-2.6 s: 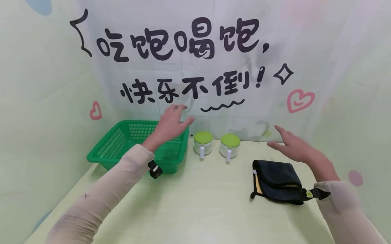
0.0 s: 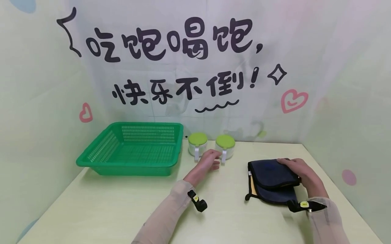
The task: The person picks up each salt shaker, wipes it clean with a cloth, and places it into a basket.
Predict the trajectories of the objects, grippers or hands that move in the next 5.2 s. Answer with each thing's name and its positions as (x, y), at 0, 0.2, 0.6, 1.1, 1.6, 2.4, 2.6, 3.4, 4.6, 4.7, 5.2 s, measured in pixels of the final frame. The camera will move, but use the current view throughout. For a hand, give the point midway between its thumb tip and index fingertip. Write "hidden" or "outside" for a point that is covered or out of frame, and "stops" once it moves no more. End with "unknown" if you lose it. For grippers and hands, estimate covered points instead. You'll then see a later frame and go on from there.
salt shaker with green lid: (225, 147) (225, 147) (225, 147) (225, 146) (224, 148) (224, 148) (224, 149) (225, 142) (212, 141) stops
dark folded cloth: (272, 180) (272, 179) (273, 174) (276, 169) (276, 168) (275, 164) (274, 164) (272, 160) (255, 165) (253, 164) (247, 165)
left hand: (215, 154) (217, 154) (218, 154) (220, 154) (219, 155) (217, 154) (217, 154) (217, 148) (201, 149) stops
right hand: (275, 162) (273, 160) (270, 155) (272, 149) (272, 147) (270, 143) (270, 144) (268, 140) (244, 140) (242, 139) (234, 140)

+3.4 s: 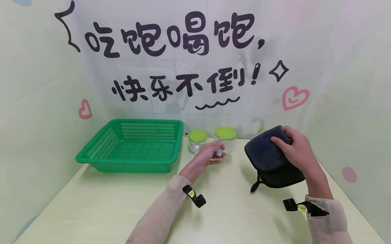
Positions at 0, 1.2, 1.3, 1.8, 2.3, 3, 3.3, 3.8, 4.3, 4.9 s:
salt shaker with green lid: (225, 140) (213, 139) (213, 138) (214, 138) (214, 137) (219, 136) stops
dark folded cloth: (273, 158) (257, 162) (255, 161) (248, 163) (247, 168) (240, 175) (240, 177) (242, 181) (243, 183) (239, 177)
left hand: (218, 146) (202, 147) (202, 147) (202, 146) (202, 146) (208, 149) stops
right hand: (269, 137) (245, 137) (243, 136) (235, 137) (230, 144) (219, 151) (218, 152) (218, 159) (219, 161) (218, 152)

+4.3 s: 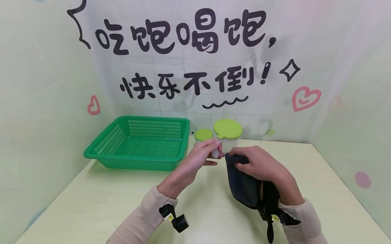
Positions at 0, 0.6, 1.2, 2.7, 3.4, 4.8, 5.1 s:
dark folded cloth: (251, 184) (247, 178) (248, 182) (247, 177) (248, 182) (247, 175) (248, 177)
right hand: (226, 161) (226, 151) (223, 158) (226, 151) (223, 159) (227, 149) (227, 150)

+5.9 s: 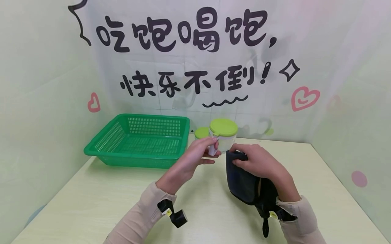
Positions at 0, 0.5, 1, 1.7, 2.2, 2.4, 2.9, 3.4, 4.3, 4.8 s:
dark folded cloth: (250, 181) (249, 179) (248, 175) (249, 178) (251, 180) (251, 179) (250, 174) (251, 177) (254, 178) (254, 172)
right hand: (226, 158) (226, 154) (229, 148) (228, 152) (228, 156) (228, 155) (230, 148) (231, 150) (232, 151) (236, 144)

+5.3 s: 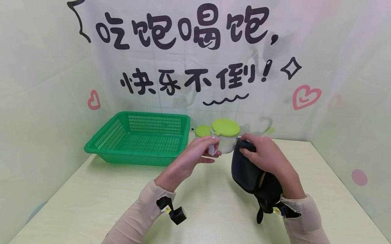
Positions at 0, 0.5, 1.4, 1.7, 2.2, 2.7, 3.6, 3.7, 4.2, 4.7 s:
salt shaker with green lid: (225, 136) (226, 135) (227, 138) (227, 137) (226, 137) (228, 139) (227, 140) (227, 140) (229, 141) (231, 142)
left hand: (213, 143) (212, 143) (212, 145) (211, 145) (209, 146) stops

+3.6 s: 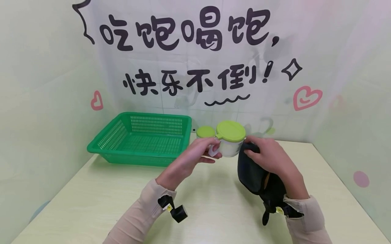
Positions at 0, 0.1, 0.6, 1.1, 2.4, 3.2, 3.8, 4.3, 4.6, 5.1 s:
salt shaker with green lid: (230, 139) (230, 139) (231, 140) (234, 141) (236, 142) (238, 144) (240, 147) (239, 144) stops
dark folded cloth: (260, 176) (260, 174) (262, 172) (262, 176) (265, 167) (267, 177) (268, 172) (267, 177) (269, 176) (271, 168)
right hand: (238, 148) (239, 147) (243, 143) (239, 148) (249, 137) (246, 148) (251, 141) (246, 147) (247, 146) (252, 138)

